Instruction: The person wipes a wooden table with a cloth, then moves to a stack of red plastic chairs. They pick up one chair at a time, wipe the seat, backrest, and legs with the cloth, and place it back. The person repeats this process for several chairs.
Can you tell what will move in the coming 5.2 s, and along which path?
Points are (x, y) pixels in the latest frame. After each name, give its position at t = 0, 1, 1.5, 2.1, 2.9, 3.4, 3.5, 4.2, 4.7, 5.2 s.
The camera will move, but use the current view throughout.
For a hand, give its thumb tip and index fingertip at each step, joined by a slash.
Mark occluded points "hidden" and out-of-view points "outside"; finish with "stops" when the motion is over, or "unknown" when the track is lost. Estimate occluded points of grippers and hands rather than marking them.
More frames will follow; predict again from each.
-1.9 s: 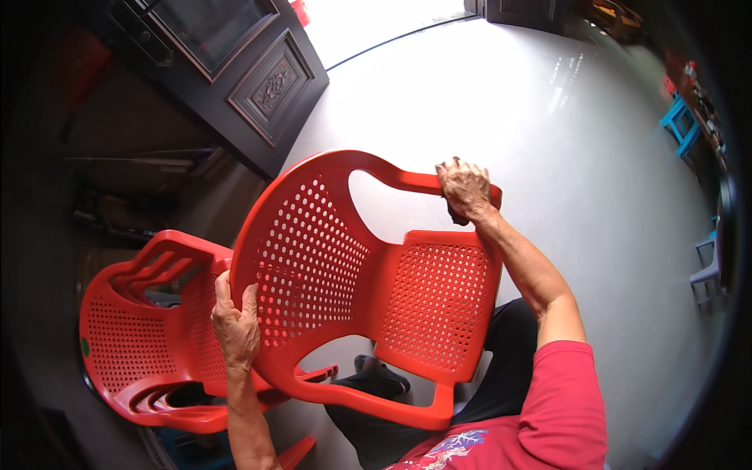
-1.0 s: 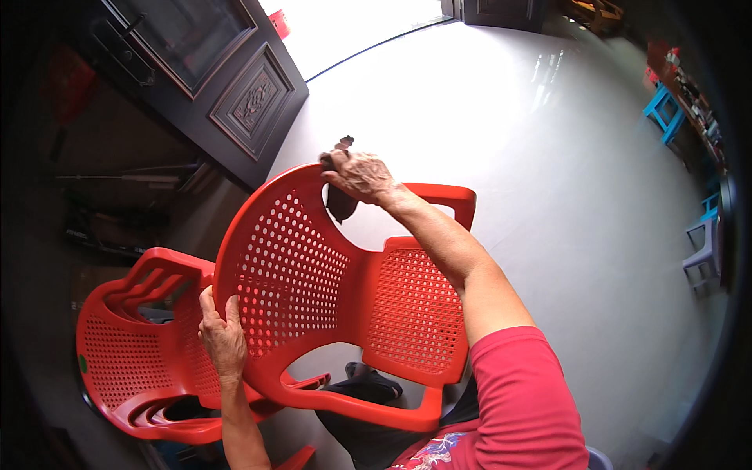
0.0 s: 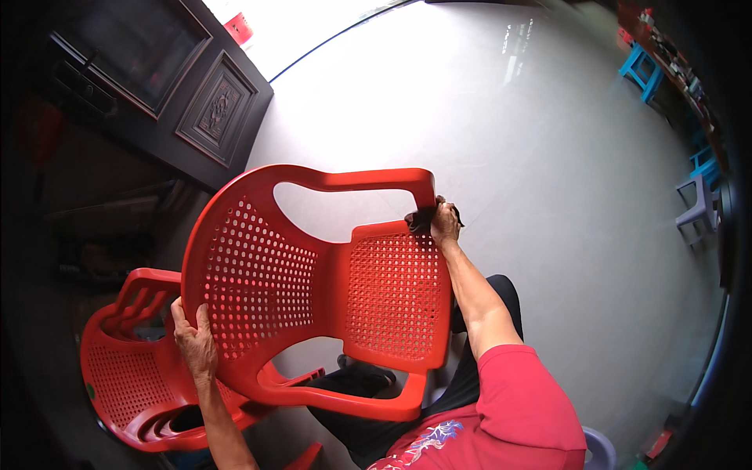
red plastic armchair: (333, 291) (337, 287) (326, 294) (336, 290) (334, 288) (355, 283) (348, 285) (366, 280) (371, 271) (362, 273)
dark brown cloth: (425, 219) (338, 270) (346, 291) (427, 303) (454, 274) (436, 249) (418, 251) (436, 305) (451, 303) (441, 303)
left hand: (204, 303)/(195, 293) (207, 300)/(195, 289) (205, 302)/(191, 291) (202, 301)/(191, 291) (293, 348)/(269, 315) (394, 396)/(357, 377) (387, 376)/(350, 360) (387, 324)/(357, 321) (339, 300)/(322, 318) (355, 319)/(337, 323)
right hand: (438, 208)/(444, 205) (341, 288)/(337, 272) (354, 289)/(350, 273) (436, 305)/(435, 287) (453, 273)/(455, 271) (436, 252)/(439, 249) (425, 254)/(429, 245) (437, 314)/(449, 296) (444, 310)/(456, 303) (439, 305)/(445, 302)

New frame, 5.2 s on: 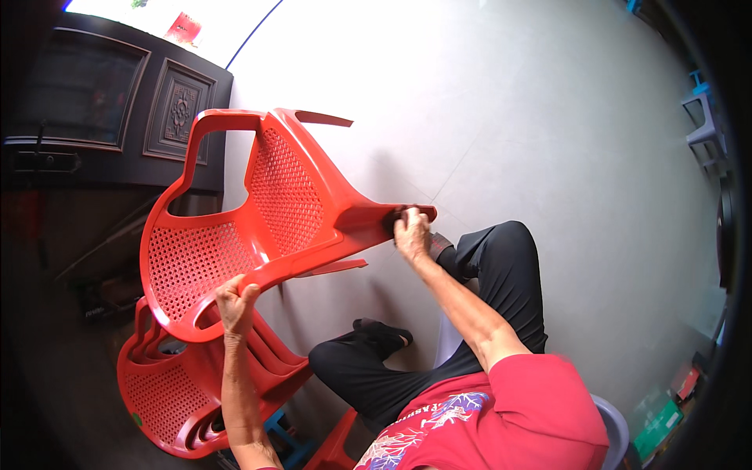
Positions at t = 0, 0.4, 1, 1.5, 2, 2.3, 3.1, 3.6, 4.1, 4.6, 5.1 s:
red plastic armchair: (251, 230) (245, 233) (253, 226) (249, 232) (248, 236) (249, 231) (245, 220) (246, 159) (303, 174) (303, 194) (295, 189)
dark brown cloth: (398, 219) (374, 212) (376, 208) (356, 228) (319, 252) (336, 193) (366, 156) (372, 124) (359, 127) (398, 32) (339, 207)
left hand: (255, 283)/(253, 291) (296, 304)/(280, 301) (322, 357)/(287, 341) (325, 355)/(291, 339) (327, 351)/(291, 340) (327, 351)/(290, 339) (267, 133)/(248, 107) (211, 160)/(194, 155) (271, 251)/(260, 258) (279, 275)/(269, 280) (286, 270)/(276, 275)
right hand: (397, 222)/(405, 215) (364, 218)/(368, 210) (330, 194)/(322, 178) (331, 246)/(330, 238) (325, 216)/(308, 209) (324, 230)/(317, 216) (356, 149)/(366, 145) (369, 117)/(370, 108) (360, 145)/(354, 109) (390, 49)/(397, 43) (345, 221)/(333, 208)

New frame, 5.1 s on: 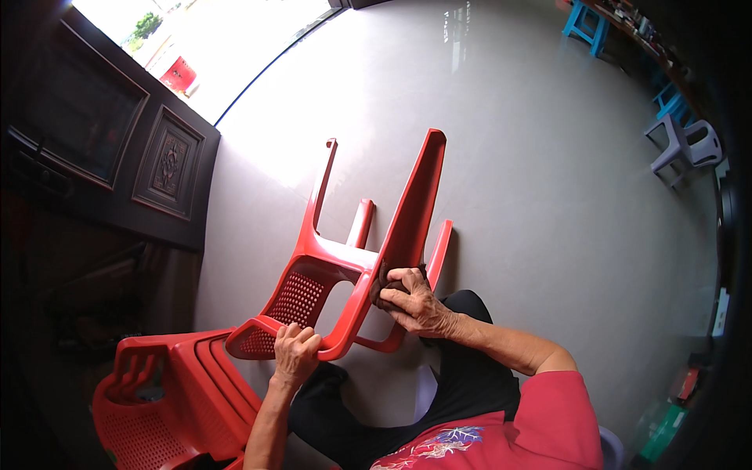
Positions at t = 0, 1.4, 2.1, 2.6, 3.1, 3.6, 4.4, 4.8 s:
red plastic armchair: (335, 270) (316, 280) (316, 281) (282, 262) (300, 276) (298, 283) (300, 280) (292, 284)
dark brown cloth: (388, 290) (370, 313) (411, 280) (377, 291) (349, 230) (424, 177) (386, 193) (347, 277)
left hand: (323, 344)/(314, 348) (347, 355)/(342, 358) (293, 325)/(285, 323) (273, 329)/(249, 313) (299, 375)/(281, 368) (324, 385)/(308, 380) (324, 384)/(307, 380) (314, 377)/(300, 377)
right hand: (391, 302)/(384, 291) (380, 324)/(387, 315) (427, 295)/(425, 287) (375, 300)/(373, 293) (352, 229)/(348, 219) (401, 191)/(411, 183) (383, 192)/(387, 183) (348, 296)/(347, 290)

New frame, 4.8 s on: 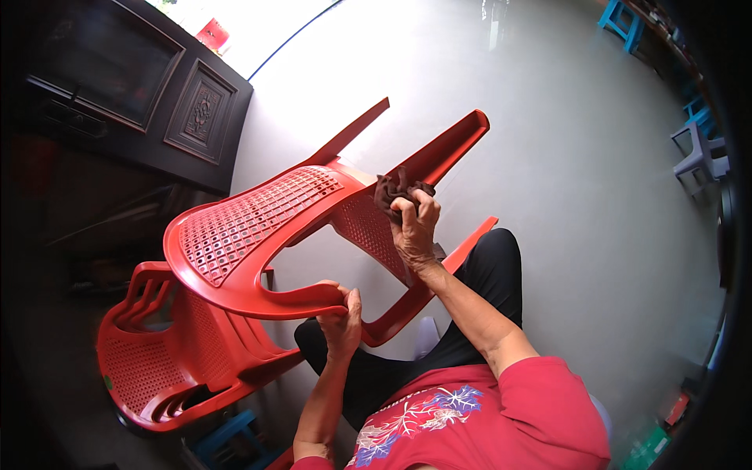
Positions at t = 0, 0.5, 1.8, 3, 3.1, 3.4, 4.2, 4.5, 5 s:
red plastic armchair: (347, 190) (340, 191) (346, 192) (330, 201) (331, 203) (349, 203) (346, 198) (356, 203) (355, 200)
dark brown cloth: (397, 194) (327, 256) (439, 276) (326, 198) (328, 197) (352, 196) (376, 197) (367, 174) (377, 188)
left hand: (356, 293)/(344, 289) (367, 295)/(353, 281) (336, 283)/(337, 281) (400, 308)/(381, 299) (400, 310)/(380, 300) (416, 322)/(395, 307) (261, 338)/(269, 319) (278, 331)/(269, 326) (282, 329)/(274, 325)
right hand: (395, 216)/(398, 205) (344, 280)/(337, 263) (418, 306)/(422, 300) (335, 188)/(336, 182) (337, 186)/(341, 181) (353, 192)/(363, 183) (381, 196)/(386, 190) (357, 163)/(363, 159) (389, 192)/(375, 191)

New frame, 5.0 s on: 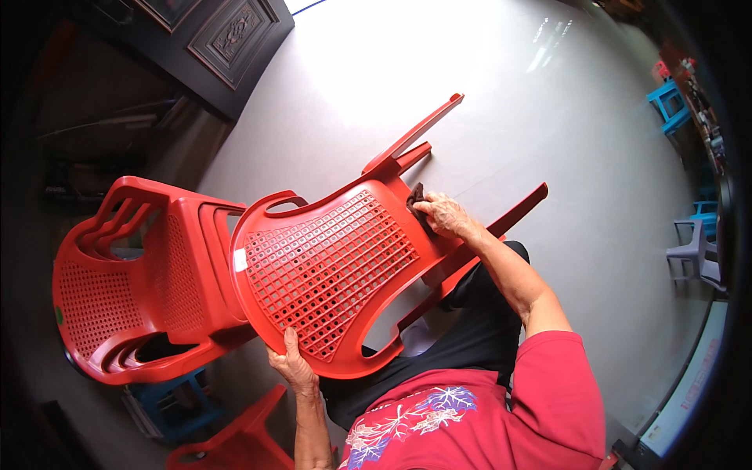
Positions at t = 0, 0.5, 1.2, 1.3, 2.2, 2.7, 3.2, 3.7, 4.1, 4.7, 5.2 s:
dark brown cloth: (418, 206) (371, 254) (307, 199) (283, 212) (300, 297) (404, 217) (366, 285) (249, 255) (244, 255) (341, 348) (353, 209)
left hand: (289, 329)/(278, 318) (293, 328)/(269, 316) (302, 331)/(277, 323) (303, 330)/(277, 322) (296, 333)/(277, 315) (294, 330)/(278, 315) (258, 322)/(278, 294) (275, 326)/(266, 305) (263, 333)/(263, 303) (260, 327)/(288, 295) (269, 332)/(292, 300)
right hand: (428, 216)/(414, 207) (377, 264)/(382, 235) (300, 206)/(316, 207) (271, 220)/(289, 221) (308, 314)/(303, 291) (405, 226)/(414, 209) (363, 303)/(369, 281) (258, 257)/(260, 244) (248, 257)/(241, 248) (354, 367)/(339, 363) (353, 206)/(352, 199)

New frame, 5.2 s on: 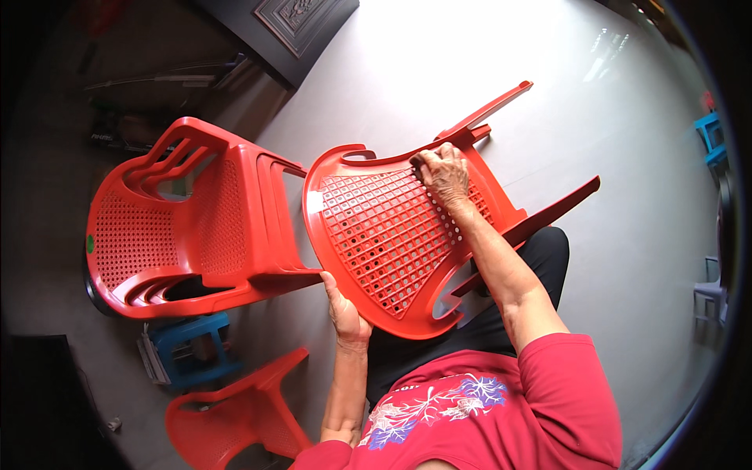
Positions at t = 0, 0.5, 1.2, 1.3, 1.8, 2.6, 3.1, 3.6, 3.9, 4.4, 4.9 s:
red plastic armchair: (472, 194) (477, 196) (493, 192) (495, 197) (472, 214) (463, 203) (464, 202) (477, 206) (495, 197) (525, 217) (529, 194)
dark brown cloth: (419, 168) (420, 230) (402, 171) (353, 195) (445, 176) (353, 214) (371, 196) (376, 211) (391, 194) (455, 193) (515, 149)
left hand: (320, 272)/(349, 246) (288, 239)/(319, 225) (342, 225)/(349, 209) (351, 242)/(353, 223) (313, 262)/(348, 248) (335, 231)/(351, 221) (322, 230)/(348, 216) (323, 216)/(357, 209) (361, 178)/(381, 172) (397, 229)/(410, 180) (395, 234)/(407, 190)
right hand: (421, 165)/(420, 159) (416, 253)/(408, 238) (397, 172)/(403, 170) (358, 200)/(360, 193) (451, 172)/(461, 171) (354, 201)/(358, 200) (348, 221)/(350, 214) (376, 221)/(394, 209) (394, 215)/(406, 200) (459, 190)/(457, 183) (517, 148)/(522, 138)

